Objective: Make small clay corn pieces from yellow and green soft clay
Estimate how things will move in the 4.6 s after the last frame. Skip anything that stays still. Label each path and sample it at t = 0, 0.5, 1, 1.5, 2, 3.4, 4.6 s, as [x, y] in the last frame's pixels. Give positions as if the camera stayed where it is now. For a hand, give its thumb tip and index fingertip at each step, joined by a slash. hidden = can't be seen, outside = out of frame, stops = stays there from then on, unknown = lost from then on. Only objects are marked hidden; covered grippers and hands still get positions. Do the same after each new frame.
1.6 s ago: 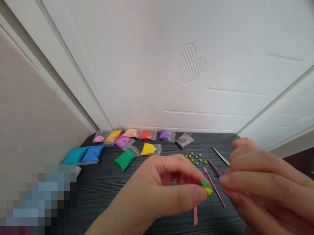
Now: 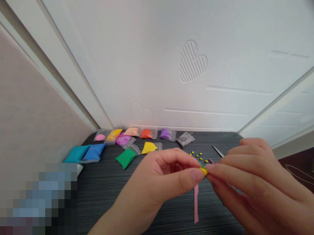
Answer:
yellow clay corn with green leaves: [203, 172] [206, 173] [210, 173] [208, 176] [207, 178] [204, 183] [207, 180]
left hand: [204, 174]/[204, 172] [208, 173]/[205, 172] [204, 171]/[203, 169] [197, 184]/[209, 177] [193, 178]/[205, 175] [194, 181]/[205, 183] [194, 179]/[207, 177]
right hand: [211, 181]/[207, 171] [211, 185]/[209, 172] [212, 180]/[215, 172] [211, 183]/[213, 174] [209, 185]/[210, 178] [212, 184]/[208, 182] [214, 188]/[211, 180]

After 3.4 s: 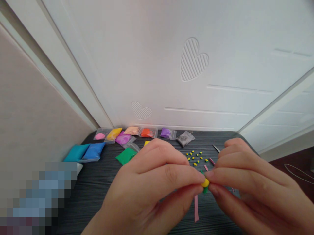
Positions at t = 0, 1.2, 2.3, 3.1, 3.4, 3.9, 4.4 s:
yellow clay corn with green leaves: [206, 183] [208, 181] [203, 182] [230, 187] [230, 190] [223, 187] [210, 174]
left hand: [195, 182]/[206, 184] [195, 180]/[209, 178] [194, 184]/[205, 182] [206, 188]/[210, 182] [219, 202]/[218, 191] [216, 201]/[216, 190] [209, 181]/[202, 177]
right hand: [213, 185]/[209, 183] [215, 189]/[212, 181] [224, 196]/[219, 173] [237, 200]/[238, 189] [241, 204]/[237, 192] [230, 197]/[230, 188] [206, 182]/[217, 174]

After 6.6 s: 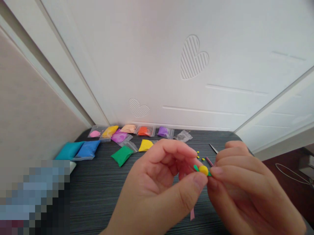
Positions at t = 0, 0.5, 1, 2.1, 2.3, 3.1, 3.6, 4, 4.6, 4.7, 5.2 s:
yellow clay corn with green leaves: [204, 170] [204, 172] [210, 170] [209, 175] [210, 178] [212, 177] [214, 182] [217, 179] [213, 185] [213, 186] [213, 183]
left hand: [205, 173]/[198, 158] [205, 178]/[202, 161] [200, 181]/[199, 165] [195, 181]/[209, 167] [200, 185]/[216, 172] [197, 186]/[208, 168] [203, 187]/[220, 177] [202, 187]/[213, 174] [201, 185]/[232, 178] [200, 185]/[232, 179] unknown
right hand: [202, 177]/[214, 175] [200, 181]/[213, 172] [205, 180]/[218, 174] [220, 184]/[218, 171] [215, 185]/[217, 177] [214, 185]/[216, 178] [221, 188]/[216, 174] [212, 186]/[215, 176] [212, 193]/[216, 186] [212, 192]/[215, 186] [212, 190]/[215, 183]

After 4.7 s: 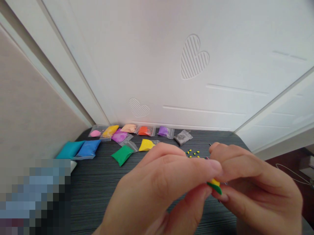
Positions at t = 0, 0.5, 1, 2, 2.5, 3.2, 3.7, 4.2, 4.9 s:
yellow clay corn with green leaves: [215, 185] [215, 182] [214, 182] [215, 181] [213, 180] [215, 181] [210, 176] [184, 141] [188, 140]
right hand: [214, 191]/[217, 185] [214, 189]/[217, 182] [214, 189]/[212, 179] [215, 189]/[214, 176] [213, 186]/[215, 178] [221, 186]/[220, 174] [216, 181]/[217, 175] [201, 154]/[197, 146] [194, 144]/[189, 140]

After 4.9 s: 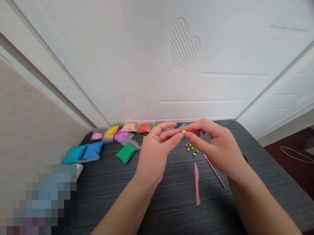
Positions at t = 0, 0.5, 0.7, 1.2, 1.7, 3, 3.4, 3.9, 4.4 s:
yellow clay corn with green leaves: [184, 132] [185, 133] [184, 133] [185, 133] [186, 132] [186, 134] [186, 138] [187, 138] [188, 140]
left hand: [182, 135]/[176, 124] [183, 136]/[177, 124] [183, 136]/[177, 124] [181, 135]/[178, 123] [182, 135]/[179, 125] [182, 137]/[178, 125] [184, 139]/[179, 126] [182, 139]/[178, 125] [182, 147]/[186, 128]
right hand: [190, 135]/[185, 132] [189, 136]/[185, 133] [188, 137]/[185, 133] [188, 136]/[186, 134] [189, 136]/[187, 133] [192, 136]/[188, 133] [194, 142]/[190, 136] [193, 144]/[190, 139] [196, 146]/[192, 140]

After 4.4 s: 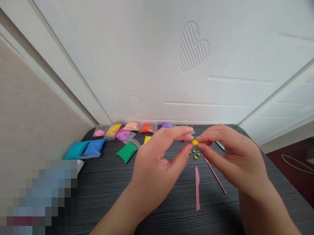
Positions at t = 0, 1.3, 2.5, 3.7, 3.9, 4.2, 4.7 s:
yellow clay corn with green leaves: [195, 142] [196, 143] [197, 146] [200, 147] [202, 147] [200, 147] [191, 138]
left hand: [188, 149]/[193, 130] [191, 149]/[194, 129] [190, 152]/[197, 132] [191, 152]/[194, 130] [191, 151]/[194, 130] [192, 152]/[195, 132] [183, 146]/[182, 125]
right hand: [202, 149]/[198, 143] [202, 152]/[197, 144] [203, 156]/[199, 147] [207, 154]/[203, 147] [208, 154]/[205, 146] [207, 153]/[203, 146] [209, 144]/[215, 142]

